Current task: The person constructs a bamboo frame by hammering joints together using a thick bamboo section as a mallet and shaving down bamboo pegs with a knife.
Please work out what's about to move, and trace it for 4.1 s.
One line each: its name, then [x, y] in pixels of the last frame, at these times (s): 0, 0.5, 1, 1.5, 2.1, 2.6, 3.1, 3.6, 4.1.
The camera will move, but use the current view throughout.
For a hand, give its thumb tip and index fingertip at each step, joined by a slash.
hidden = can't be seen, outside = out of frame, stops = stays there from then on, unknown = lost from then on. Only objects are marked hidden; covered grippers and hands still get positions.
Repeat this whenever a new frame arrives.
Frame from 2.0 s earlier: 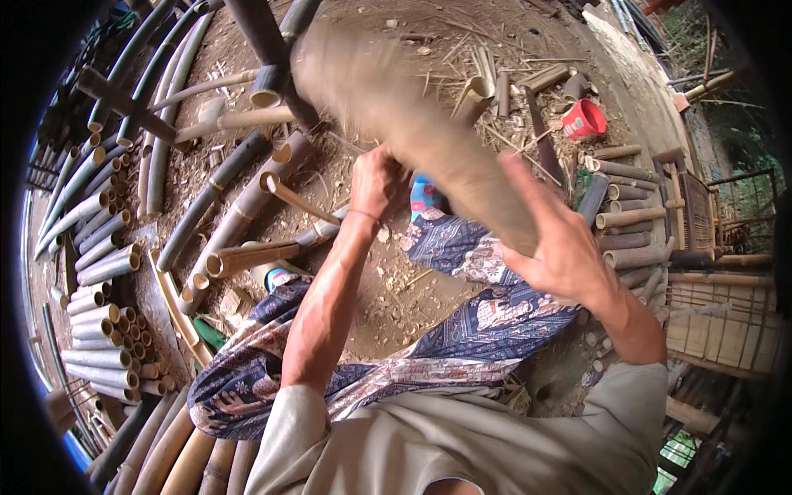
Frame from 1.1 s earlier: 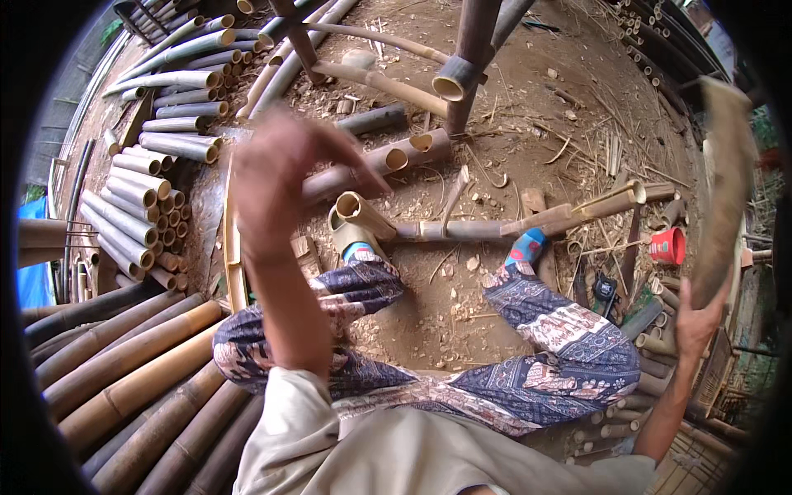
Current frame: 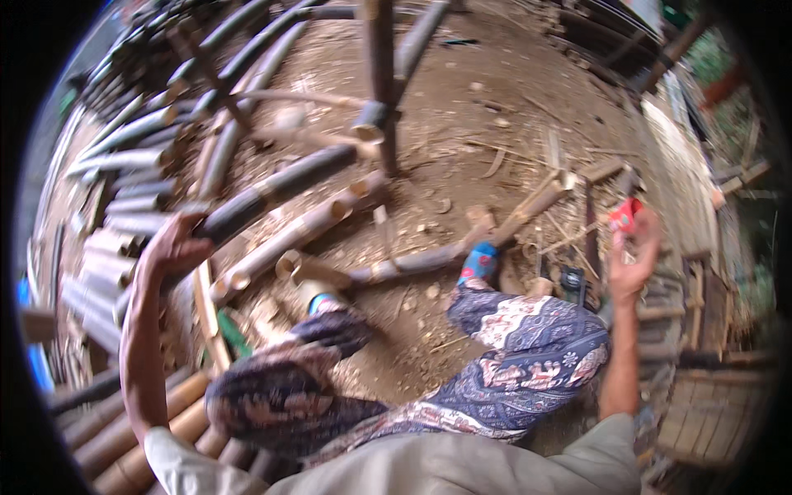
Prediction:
dark grey bamboo pole: [266, 194] [376, 154] [432, 161] [450, 158] [340, 144] [338, 146] [430, 130] [428, 139] [413, 132]
left hand: [210, 250]/[209, 231] [300, 184]/[303, 163] [298, 196]/[287, 220] [339, 233]/[317, 198] [307, 201]/[304, 161] [302, 199]/[301, 159] [298, 209]/[299, 173] [306, 216]/[307, 184] [298, 210]/[299, 165]
right hand: [613, 242]/[641, 219] [474, 173]/[439, 107] [514, 170]/[477, 123] [509, 162]/[475, 123] [375, 207]/[388, 216] [377, 209]/[389, 212] [347, 123]/[365, 116] [324, 111]/[328, 112] [400, 151]/[393, 120]

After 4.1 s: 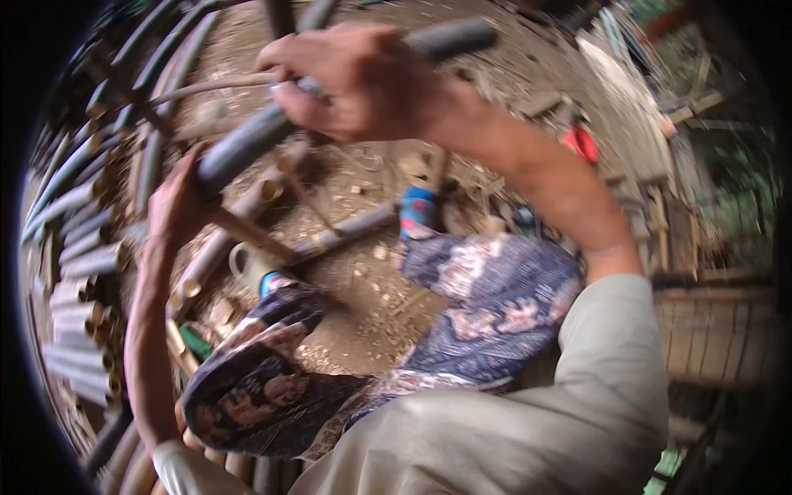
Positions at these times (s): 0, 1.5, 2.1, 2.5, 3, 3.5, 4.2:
thick bamboo mallet: hidden [350, 168] [381, 73] [356, 98] [512, 161] [525, 159] [572, 128]
dark grey bamboo pole: [328, 89] [302, 78] [309, 91] [308, 100] [321, 86] [328, 74] [316, 87]
left hand: [216, 195]/[209, 147] [231, 139]/[225, 115] [230, 155]/[221, 134] [223, 153]/[222, 136] [385, 111]/[344, 62] [364, 101]/[331, 54] [364, 104]/[326, 74]
right hand: [295, 91]/[286, 63] [388, 206]/[391, 139] [272, 112]/[278, 74] [223, 51]/[223, 44] [505, 199]/[515, 160] [517, 157]/[523, 111] [547, 59]/[544, 33]

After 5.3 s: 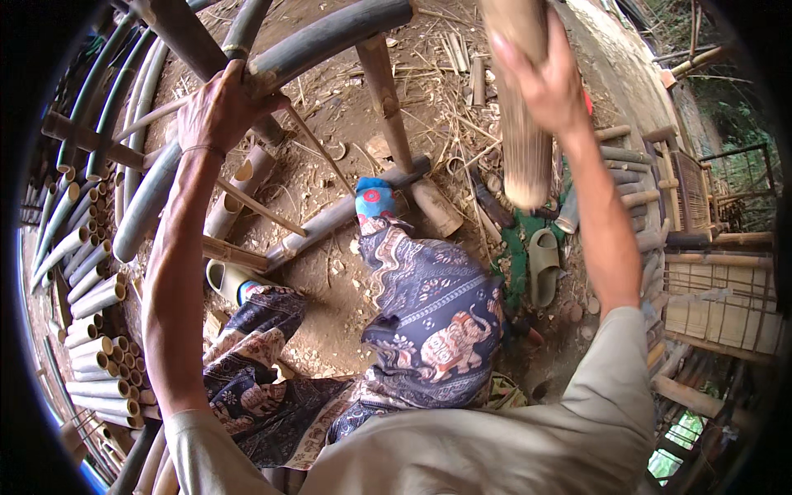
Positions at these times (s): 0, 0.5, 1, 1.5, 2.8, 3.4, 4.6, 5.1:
thick bamboo mallet: [523, 87] [462, 22] [414, 22] [329, 94] [268, 106] [253, 99] [356, 96] [493, 216]
dark grey bamboo pole: [241, 89] [245, 96] [254, 95] [232, 127] [204, 161] [220, 153] [252, 131] [287, 114]
left hand: [279, 100]/[245, 75] [294, 99]/[250, 81] [196, 186]/[184, 158] [203, 198]/[183, 170] [169, 231]/[166, 217] [177, 223]/[169, 210] [177, 237]/[167, 212] [184, 241]/[171, 217]
right hand: [487, 47]/outside [395, 12]/outside outside [285, 97]/[283, 14] [197, 129]/[208, 66] [172, 146]/[184, 67] [311, 120]/[302, 39] [486, 272]/[504, 252]

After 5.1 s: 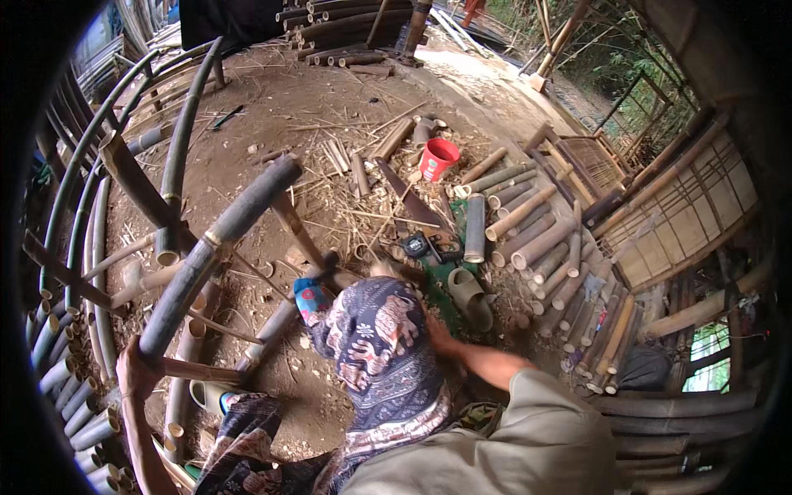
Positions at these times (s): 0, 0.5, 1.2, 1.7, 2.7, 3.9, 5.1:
thick bamboo mallet: [398, 280] hidden hidden hidden hidden [441, 356] hidden
dark grey bamboo pole: [210, 247] [207, 261] [209, 254] [197, 264] [225, 248] [260, 340] [269, 431]
bamboo frame section with rungs: [269, 334] [269, 334] [269, 334] [269, 334] [269, 334] hidden [162, 473]
left hand: [158, 360]/[144, 342] [162, 372]/[148, 343] [156, 359]/[145, 333] [154, 369]/[141, 347] [154, 316]/[152, 321] [219, 386]/[227, 383] outside
right hand: [413, 327]/[422, 304] [284, 139]/[284, 142] [239, 124]/[251, 127] [228, 178]/[248, 166] [223, 178]/[242, 177] [443, 381]/[462, 363] [594, 263]/[589, 258]

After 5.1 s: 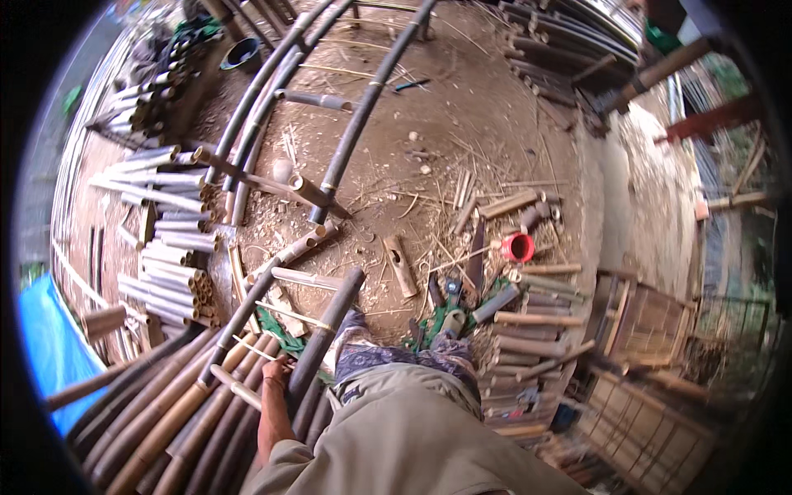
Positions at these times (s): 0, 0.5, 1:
dark grey bamboo pole: [322, 337] [253, 312] [273, 185]
bamboo frame section with rungs: [254, 316] [184, 311] [209, 169]
left hand: [281, 353]/[284, 357] [205, 342]/[212, 348] [210, 204]/[218, 205]
right hand: [475, 390]/[486, 386] [470, 339]/[484, 334] [466, 260]/[481, 256]

